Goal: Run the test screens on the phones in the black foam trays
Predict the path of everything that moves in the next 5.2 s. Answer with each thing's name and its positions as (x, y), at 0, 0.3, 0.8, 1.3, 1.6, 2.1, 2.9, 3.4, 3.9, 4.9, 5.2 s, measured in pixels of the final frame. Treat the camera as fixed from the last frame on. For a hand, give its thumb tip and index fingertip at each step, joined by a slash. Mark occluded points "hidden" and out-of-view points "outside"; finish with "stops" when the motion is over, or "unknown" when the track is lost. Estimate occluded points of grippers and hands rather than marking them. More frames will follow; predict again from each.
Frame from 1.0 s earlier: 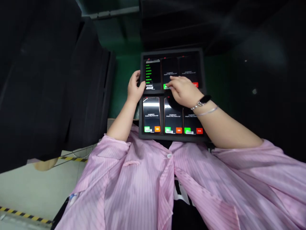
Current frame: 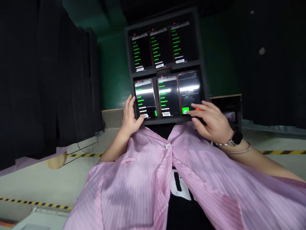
left hand: (145, 115)/(135, 97) (146, 116)/(137, 98) (148, 115)/(143, 104) (149, 112)/(140, 94) (150, 110)/(140, 94) (150, 109)/(140, 95) (153, 80)/(145, 64) (159, 65)/(155, 55) (141, 85)/(136, 67) (147, 113)/(139, 101) (148, 113)/(140, 100)
right hand: (191, 120)/(186, 116) (183, 123)/(180, 122) (175, 115)/(175, 106) (196, 104)/(195, 92) (179, 113)/(177, 102) (163, 116)/(162, 104) (184, 75)/(192, 53) (158, 57)/(155, 40) (215, 69)/(206, 51) (173, 113)/(170, 103) (189, 106)/(193, 92)

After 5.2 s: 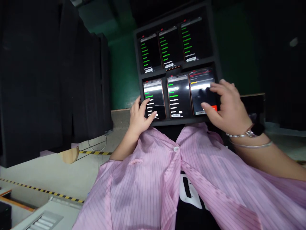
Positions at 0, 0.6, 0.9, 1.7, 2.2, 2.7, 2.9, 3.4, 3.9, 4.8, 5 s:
black foam tray of phones: (175, 71) (176, 70) (178, 65) (176, 73) (176, 73) (176, 73) (176, 73) (176, 73) (175, 72) (177, 67) (186, 62)
left hand: (157, 112)/(149, 100) (151, 118)/(138, 98) (142, 109)/(127, 91) (177, 127)/(177, 117) (155, 120)/(153, 106) (156, 119)/(148, 106) (156, 119)/(148, 105) (156, 117)/(149, 104) (142, 114)/(133, 103) (143, 126)/(138, 105) (144, 136)/(134, 106)
right hand: (201, 106)/(206, 90) (229, 95)/(233, 79) (269, 90)/(264, 65) (201, 120)/(196, 118) (200, 123)/(197, 118) (179, 125)/(175, 116) (178, 125)/(173, 115) (190, 123)/(192, 107) unknown

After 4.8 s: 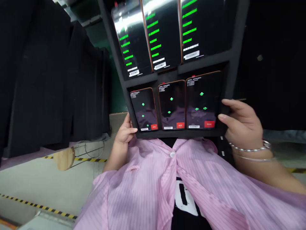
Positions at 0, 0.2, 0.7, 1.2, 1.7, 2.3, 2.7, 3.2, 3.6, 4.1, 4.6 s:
black foam tray of phones: (168, 75) (175, 71) (167, 80) stops
left hand: (138, 127)/(135, 108) (138, 136)/(130, 109) (142, 119)/(140, 106) (147, 70)/(143, 68) (134, 64)/(139, 63) (136, 65)/(139, 57) (140, 50)/(138, 47) (150, 38)/(146, 41) (146, 34)/(147, 42) (135, 55)/(133, 52) (134, 66)/(136, 59)
right hand: (214, 115)/(220, 102) (213, 111)/(218, 101) (211, 102)/(211, 88) (164, 67)/(166, 63) (166, 62)/(160, 58) (187, 49)/(179, 51) (192, 43)/(186, 34) (172, 26)/(174, 32) (157, 33)/(161, 37) (177, 23)/(176, 35) (179, 50)/(176, 55)

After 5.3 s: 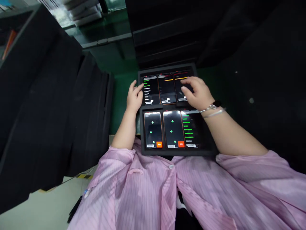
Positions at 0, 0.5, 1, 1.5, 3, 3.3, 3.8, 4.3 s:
black foam tray of phones: (171, 107) (174, 107) (174, 110) (172, 114) (172, 114) (172, 113) (173, 112) (177, 113)
left hand: (142, 91)/(143, 88) (137, 139)/(140, 126) (142, 140)/(141, 126) (154, 113)/(150, 105) (152, 104)/(145, 95) (148, 123)/(142, 109) (144, 140)/(142, 133) (150, 161)/(143, 136)
right hand: (183, 91)/(182, 85) (224, 128)/(221, 117) (221, 134)/(219, 121) (183, 111)/(178, 104) (191, 102)/(190, 95) (208, 121)/(211, 114) (223, 134)/(219, 129) (227, 153)/(230, 133)

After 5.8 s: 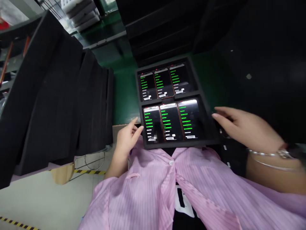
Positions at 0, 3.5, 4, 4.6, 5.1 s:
black foam tray of phones: (4, 86) (36, 98) (106, 91) (167, 86) (166, 86)
left hand: (143, 128)/(140, 118) outside unknown
right hand: (211, 115)/(210, 108) (85, 71)/(81, 91) unknown

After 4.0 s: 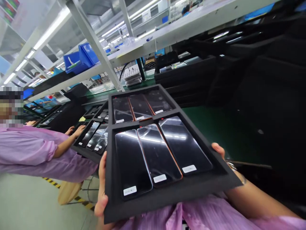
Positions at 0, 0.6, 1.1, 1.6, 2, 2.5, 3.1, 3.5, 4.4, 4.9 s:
black foam tray of phones: (145, 120) (188, 124) stops

